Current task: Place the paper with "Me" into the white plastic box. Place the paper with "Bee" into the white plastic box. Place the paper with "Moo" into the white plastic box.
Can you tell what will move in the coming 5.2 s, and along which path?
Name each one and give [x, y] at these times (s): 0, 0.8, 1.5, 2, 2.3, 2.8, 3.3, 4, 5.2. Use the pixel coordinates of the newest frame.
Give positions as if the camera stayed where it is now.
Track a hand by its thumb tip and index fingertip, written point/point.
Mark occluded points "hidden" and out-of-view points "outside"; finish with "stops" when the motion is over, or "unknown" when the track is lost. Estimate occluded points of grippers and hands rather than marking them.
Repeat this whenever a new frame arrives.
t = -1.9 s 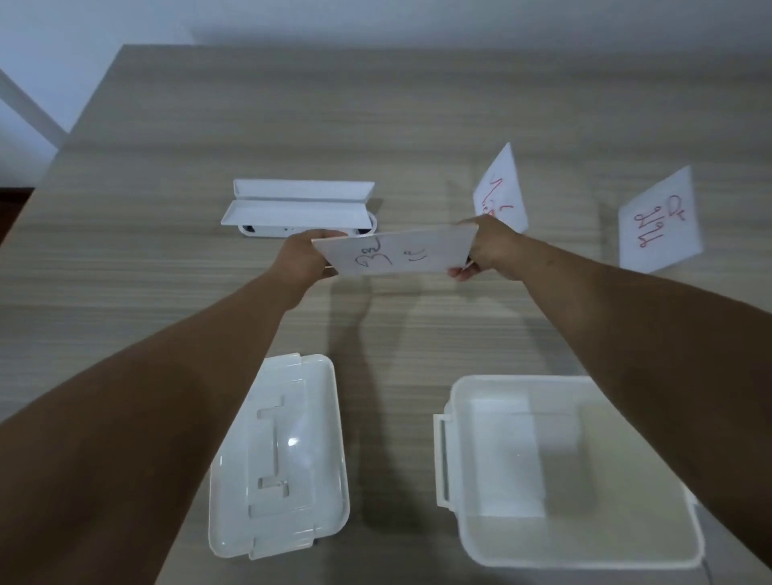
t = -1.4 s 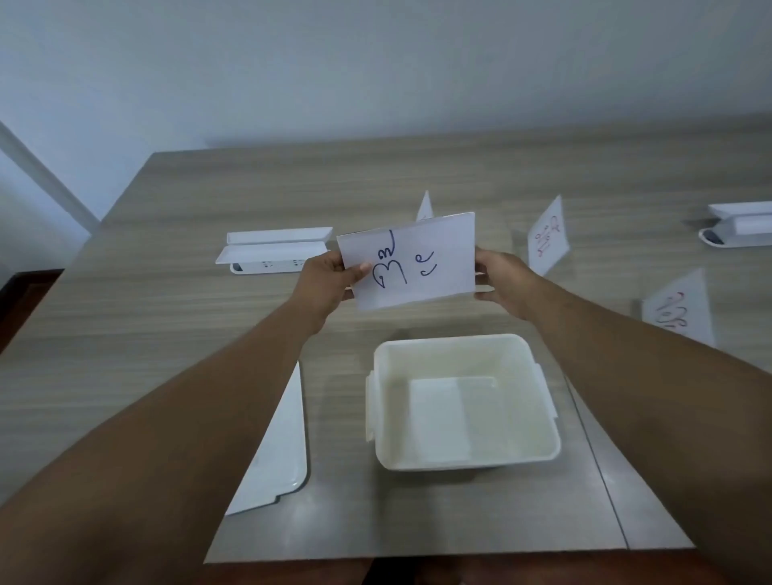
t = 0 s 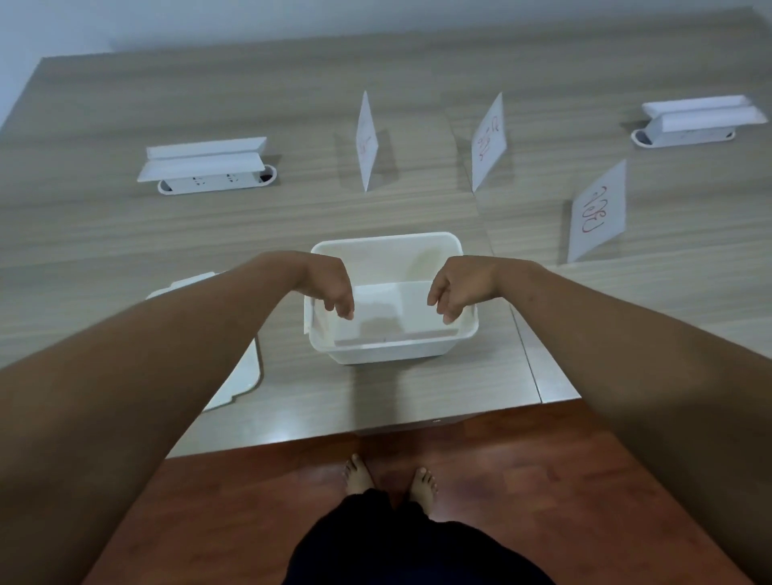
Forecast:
white paper card with red writing จอย: [597, 211] [597, 211] [609, 176] [472, 201] [395, 281] [392, 329] [396, 351] [396, 351] hidden
white paper card with red writing ไอซ์: [367, 141] [367, 141] [367, 141] [367, 141] [367, 141] [367, 141] [367, 141] [365, 131] [393, 310]
left hand: [353, 309]/[344, 312] [545, 195]/[534, 184] [605, 142]/[606, 130] [443, 168]/[440, 162] [366, 264]/[365, 257] [352, 326]/[356, 321] [321, 177]/[319, 186] [309, 136]/[312, 148] [354, 300]/[354, 297]
right hand: [445, 314]/[434, 302] [628, 210]/[644, 211] [672, 167]/[658, 165] [533, 178]/[522, 170] [448, 260]/[441, 250] [428, 309]/[421, 310] [400, 181]/[393, 189] [386, 137]/[384, 137] [436, 288]/[431, 282]

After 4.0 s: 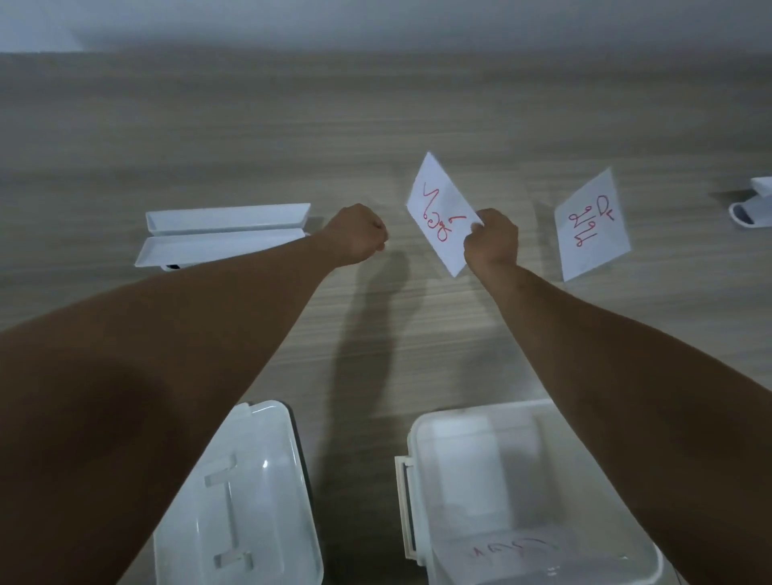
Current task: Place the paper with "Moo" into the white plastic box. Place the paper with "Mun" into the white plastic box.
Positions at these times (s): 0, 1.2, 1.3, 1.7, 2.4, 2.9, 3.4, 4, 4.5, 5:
white paper card with red writing ไอซ์: [442, 213] [538, 537] [535, 549] [537, 562] [537, 562] [537, 562] [537, 562] hidden hidden hidden
white paper card with red writing มิ้น: [591, 224] [591, 224] [591, 224] [591, 224] [602, 227] [571, 220] [618, 371] [573, 557] outside outside
left hand: [383, 233]/[382, 244] [497, 544]/[485, 522] [492, 563]/[480, 544] [517, 524]/[474, 523] [563, 267]/[536, 259] [556, 246]/[523, 212] [676, 358]/[646, 347] [520, 559]/[506, 536] [484, 573]/[477, 566] [265, 501]/[261, 493]
right hand: [481, 234]/[473, 229] [615, 525]/[597, 502] [609, 547]/[591, 524] [686, 527]/[642, 505] [665, 254]/[679, 264] [658, 244]/[639, 245] [751, 384]/[723, 366] [650, 538]/[628, 511] [595, 550]/[577, 543] [471, 460]/[443, 443]

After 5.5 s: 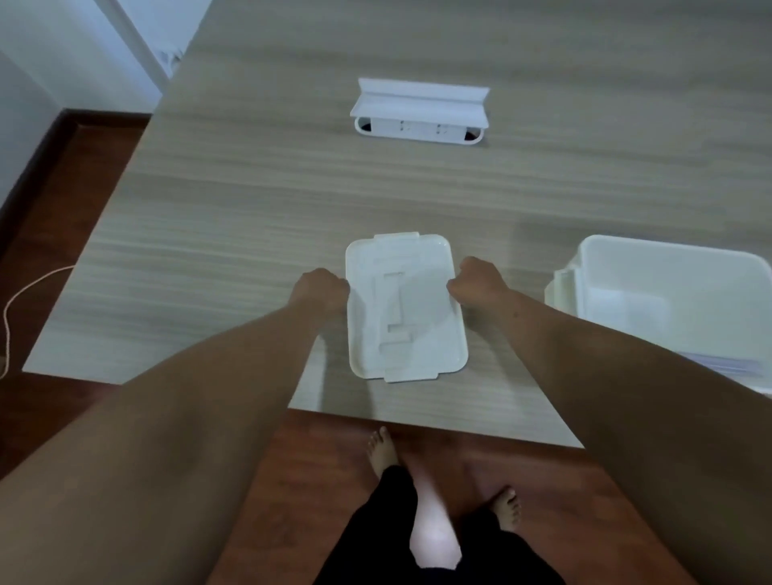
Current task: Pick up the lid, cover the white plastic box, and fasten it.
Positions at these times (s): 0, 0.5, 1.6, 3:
white plastic lid with handle: [405, 306] [413, 266] outside [668, 291]
left hand: [338, 290]/[335, 301] [351, 252]/[359, 249] [735, 235]/[711, 198] [589, 271]/[572, 290]
right hand: [458, 286]/[457, 284] [473, 252]/[466, 251] outside [771, 304]/[758, 323]

